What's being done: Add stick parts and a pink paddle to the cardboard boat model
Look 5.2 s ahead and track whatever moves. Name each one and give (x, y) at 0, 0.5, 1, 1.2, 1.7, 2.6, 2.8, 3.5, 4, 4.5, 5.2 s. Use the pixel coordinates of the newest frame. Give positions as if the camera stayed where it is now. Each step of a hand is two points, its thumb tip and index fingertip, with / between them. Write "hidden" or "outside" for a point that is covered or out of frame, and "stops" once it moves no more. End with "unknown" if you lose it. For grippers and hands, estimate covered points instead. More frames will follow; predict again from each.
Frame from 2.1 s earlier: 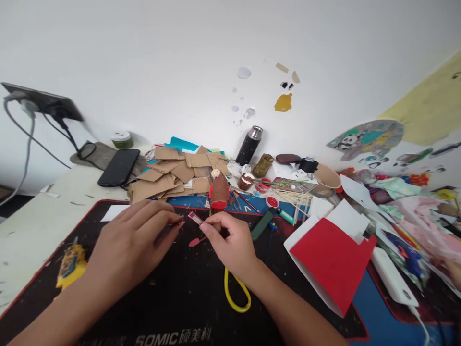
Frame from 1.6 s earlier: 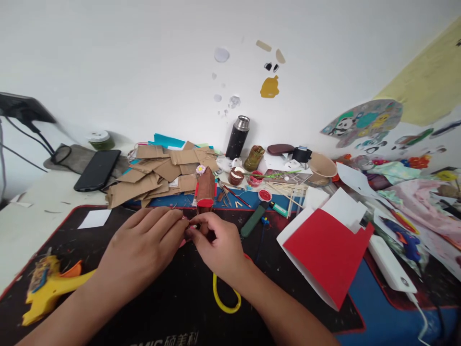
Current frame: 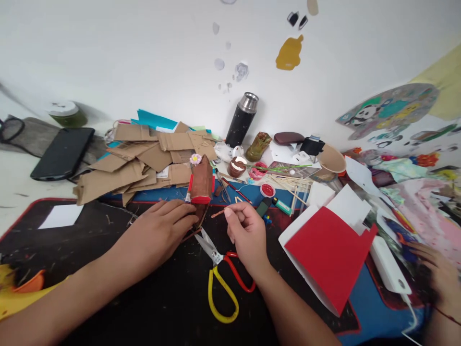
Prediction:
left hand: (190, 224)/(200, 223) (200, 221)/(207, 220) (201, 220)/(205, 221) (200, 221)/(205, 222) (196, 224)/(211, 219) (196, 227)/(210, 220) (196, 227)/(211, 221) (194, 228)/(211, 220) (193, 227)/(210, 218) (193, 228)/(209, 216) (197, 228)/(209, 218)
right hand: (226, 206)/(226, 213) (223, 207)/(223, 212) (217, 209)/(218, 212) (217, 210)/(217, 214) (214, 216)/(214, 220) (213, 218)/(212, 219) (212, 219)/(210, 219) (212, 220)/(210, 220) (214, 219)/(212, 221) (216, 220)/(214, 224) (215, 219)/(213, 225)

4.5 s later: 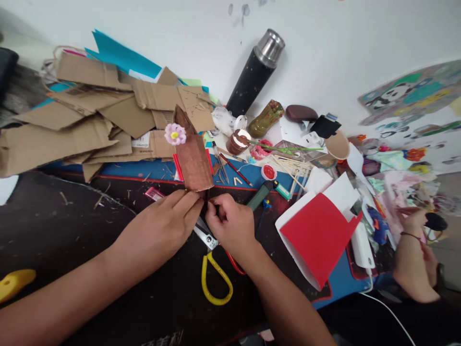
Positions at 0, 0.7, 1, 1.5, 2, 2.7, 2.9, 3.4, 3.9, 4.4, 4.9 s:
cardboard boat model: (192, 157) (192, 157) (192, 157) (192, 157) (192, 157) (188, 156) (201, 169) (217, 172) (217, 178) stops
short brown stick: hidden hidden hidden (203, 202) (217, 189) hidden hidden hidden hidden hidden hidden
left hand: (185, 213)/(204, 199) (189, 214)/(204, 202) (188, 214)/(204, 203) (189, 212)/(203, 205) (184, 210)/(201, 207) (174, 210)/(185, 211) (176, 222)/(192, 226) (180, 210)/(186, 201) (190, 216)/(171, 165) (189, 215)/(177, 174) (190, 217)/(177, 181)
right hand: (212, 204)/(209, 208) (210, 203)/(208, 208) (210, 204)/(208, 208) (207, 205)/(205, 202) (224, 193)/(216, 192) (227, 171)/(207, 177) (240, 165)/(204, 177) (233, 161)/(217, 172) (241, 185)/(221, 186) (236, 185)/(216, 187) (235, 185)/(214, 188)

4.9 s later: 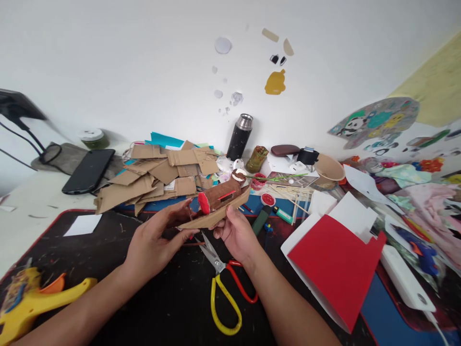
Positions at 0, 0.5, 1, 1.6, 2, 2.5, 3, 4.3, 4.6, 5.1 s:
left hand: (197, 228)/(190, 207) (197, 229)/(191, 207) (197, 228)/(190, 208) (196, 228)/(189, 206) (196, 228)/(190, 205) (195, 228)/(189, 206) (195, 228)/(190, 206) (192, 223)/(190, 196) (194, 225)/(191, 197) (182, 211)/(184, 217)

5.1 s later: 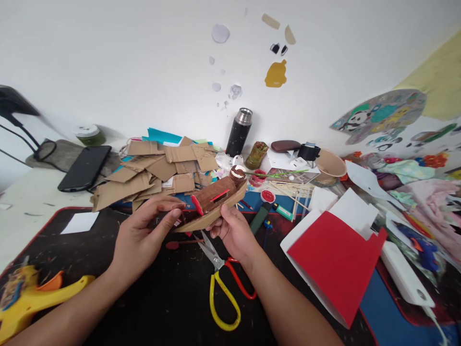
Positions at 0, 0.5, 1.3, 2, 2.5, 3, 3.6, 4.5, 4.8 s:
short brown stick: hidden hidden (183, 212) (178, 208) (167, 208) hidden hidden (185, 204) (185, 204)
left hand: (179, 208)/(181, 214) (183, 210)/(181, 212) (178, 209)/(179, 214) (172, 206)/(176, 207) (160, 197)/(151, 203) unknown
right hand: (222, 204)/(213, 213) (221, 204)/(213, 211) (223, 203)/(215, 210) (224, 203)/(214, 209) (223, 203)/(214, 210) (224, 202)/(215, 209) (230, 201)/(219, 205) stops

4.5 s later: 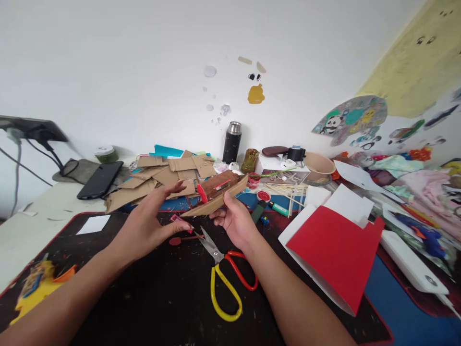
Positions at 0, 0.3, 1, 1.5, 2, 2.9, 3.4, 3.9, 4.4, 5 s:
short brown stick: (186, 197) (186, 197) (185, 200) (186, 201) (185, 201) (184, 197) (182, 193) (180, 189) stops
left hand: (190, 222)/(182, 185) (192, 221)/(185, 189) (189, 217)/(185, 193) (190, 218)/(186, 196) (190, 217)/(187, 190) (184, 206)/(187, 199) (176, 199)/(177, 196) (173, 194)/(174, 195) (184, 209)/(172, 173) (180, 206)/(178, 184)
right hand: (223, 192)/(217, 196) (222, 193)/(216, 198) (223, 194)/(214, 199) (223, 194)/(214, 199) (223, 193)/(214, 199) (223, 195)/(221, 197) (219, 197)/(212, 200) (235, 180)/(222, 188) stops

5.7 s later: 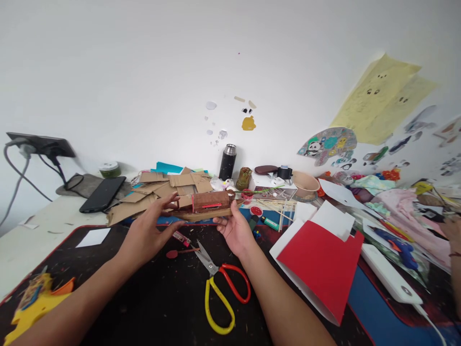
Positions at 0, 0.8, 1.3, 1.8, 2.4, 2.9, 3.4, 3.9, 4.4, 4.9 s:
pink paddle with stick handle: (181, 252) (181, 252) (181, 252) (181, 252) (181, 252) (181, 252) (181, 252) (183, 253) (177, 215) (165, 208)
left hand: (180, 218)/(177, 193) (180, 218)/(179, 199) (180, 219)/(178, 198) (180, 219)/(178, 199) (180, 219)/(178, 197) (180, 220)/(178, 198) (176, 228)/(173, 229) (176, 255)/(173, 260) (178, 219)/(180, 207) (173, 215)/(166, 216)

